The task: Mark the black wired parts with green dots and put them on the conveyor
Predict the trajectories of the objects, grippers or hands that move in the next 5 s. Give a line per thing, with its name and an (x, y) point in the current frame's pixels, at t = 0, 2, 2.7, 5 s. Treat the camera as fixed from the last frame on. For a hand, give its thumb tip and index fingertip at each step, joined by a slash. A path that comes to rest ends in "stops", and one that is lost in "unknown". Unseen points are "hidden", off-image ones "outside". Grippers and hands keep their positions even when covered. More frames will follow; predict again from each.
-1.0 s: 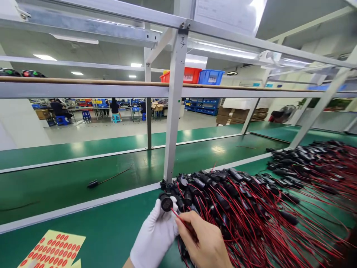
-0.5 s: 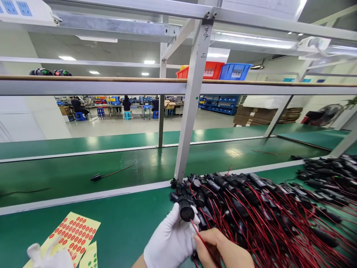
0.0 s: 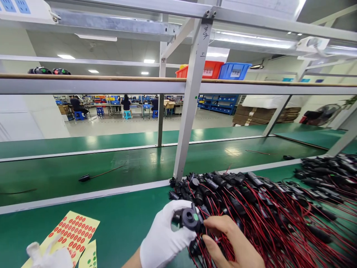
black part with red wire: (190, 219) (120, 174) (62, 182) (62, 182)
black part with red wire: hidden hidden (196, 207) (205, 241)
left hand: (198, 228)/(192, 209) (129, 161)/(133, 160) (181, 199)/(193, 208) outside/(220, 246)
right hand: (206, 235)/(204, 227) (196, 210)/(198, 222) (203, 194)/(209, 206) unknown

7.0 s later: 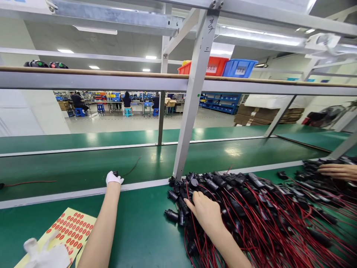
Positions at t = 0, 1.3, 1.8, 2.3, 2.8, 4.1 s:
black part with red wire: (115, 176) (69, 184) stops
black part with red wire: hidden (169, 203) (180, 218) (189, 227) (194, 226) (184, 221)
left hand: (114, 162)/(117, 162) (181, 214)/(173, 199) (191, 228)/(184, 218) (191, 222)/(193, 230) (194, 238)/(191, 223) (203, 235)/(198, 226)
right hand: (189, 198)/(195, 202) (195, 234)/(194, 234) (195, 227)/(189, 227) (200, 217)/(198, 220) (195, 240)/(196, 219) (198, 243)/(192, 213)

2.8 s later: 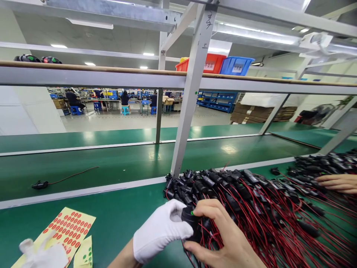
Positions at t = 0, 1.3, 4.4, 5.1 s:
black part with red wire: (191, 221) (182, 217) (64, 177) (64, 177)
black part with red wire: hidden hidden (181, 210) (199, 232)
left hand: (192, 233)/(189, 219) (200, 230)/(195, 221) (196, 229)/(191, 206) (211, 257)/(197, 244)
right hand: (192, 235)/(193, 215) (195, 237)/(190, 208) (205, 230)/(205, 235) (208, 245)/(206, 240)

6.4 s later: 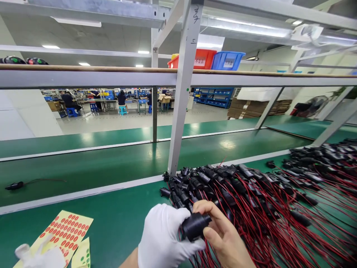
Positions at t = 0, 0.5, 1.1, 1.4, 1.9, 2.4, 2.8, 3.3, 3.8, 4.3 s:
black part with red wire: (194, 226) (134, 160) (102, 176) stops
black part with red wire: hidden hidden hidden (181, 181) (171, 198) (186, 219) (194, 226) (193, 215) (117, 160) (77, 181)
left hand: (203, 237)/(191, 227) (132, 158)/(141, 160) (123, 160)/(127, 159) (171, 185)/(176, 189) (176, 196)/(190, 198) (198, 239)/(197, 213) (200, 242)/(203, 220) (205, 228)/(199, 217) (119, 154)/(122, 154) (145, 164)/(150, 165)
right hand: (205, 225)/(197, 215) (207, 216)/(206, 225) (191, 193)/(189, 201) (192, 182)/(195, 191) (183, 214)/(184, 224) (207, 224)/(203, 222) (203, 232)/(198, 232) (208, 218)/(198, 208) (215, 211)/(213, 215) (199, 182)/(203, 193)

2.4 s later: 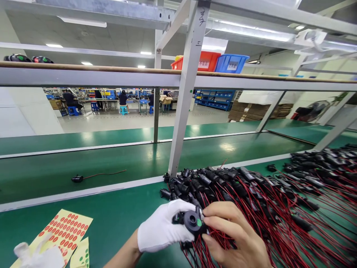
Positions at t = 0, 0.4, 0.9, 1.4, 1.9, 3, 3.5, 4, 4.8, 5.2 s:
black part with red wire: (192, 222) (200, 229) (199, 218) (119, 160) (82, 179) stops
black part with red wire: hidden hidden hidden hidden (203, 184) (184, 212) (196, 220) (201, 226) (122, 160) (64, 181)
left hand: (200, 242)/(199, 215) (203, 245)/(206, 223) (208, 231)/(201, 220) (120, 153)/(123, 154) (147, 165)/(151, 166) (188, 215)/(192, 196) (201, 234)/(197, 201) (196, 234)/(186, 200) (122, 149)/(125, 149) (137, 158)/(139, 158)
right hand: (210, 228)/(206, 225) (206, 235)/(201, 235) (212, 222)/(200, 210) (217, 214)/(215, 219) (201, 185)/(204, 195) (195, 227)/(189, 229) (209, 231)/(200, 230) (197, 235)/(199, 212) (222, 191)/(221, 192) (220, 178)/(220, 185)

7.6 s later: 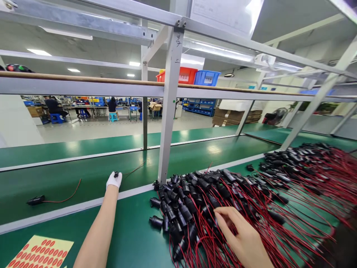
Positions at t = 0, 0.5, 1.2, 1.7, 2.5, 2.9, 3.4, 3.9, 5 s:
black part with red wire: (116, 175) (54, 181) stops
black part with red wire: hidden hidden (162, 203) (172, 222) (182, 223) (151, 189) (116, 171) (119, 182) (119, 182)
black part with red wire: hidden hidden hidden hidden hidden hidden hidden (205, 177) (170, 214)
left hand: (115, 163)/(118, 163) (135, 174)/(138, 172) (160, 198)/(172, 197) (178, 237)/(182, 210) (190, 235)/(184, 212) (150, 183)/(155, 186) (112, 164)/(115, 164) unknown
right hand: (218, 216)/(215, 215) (210, 180)/(214, 186) (193, 232)/(178, 228) unknown

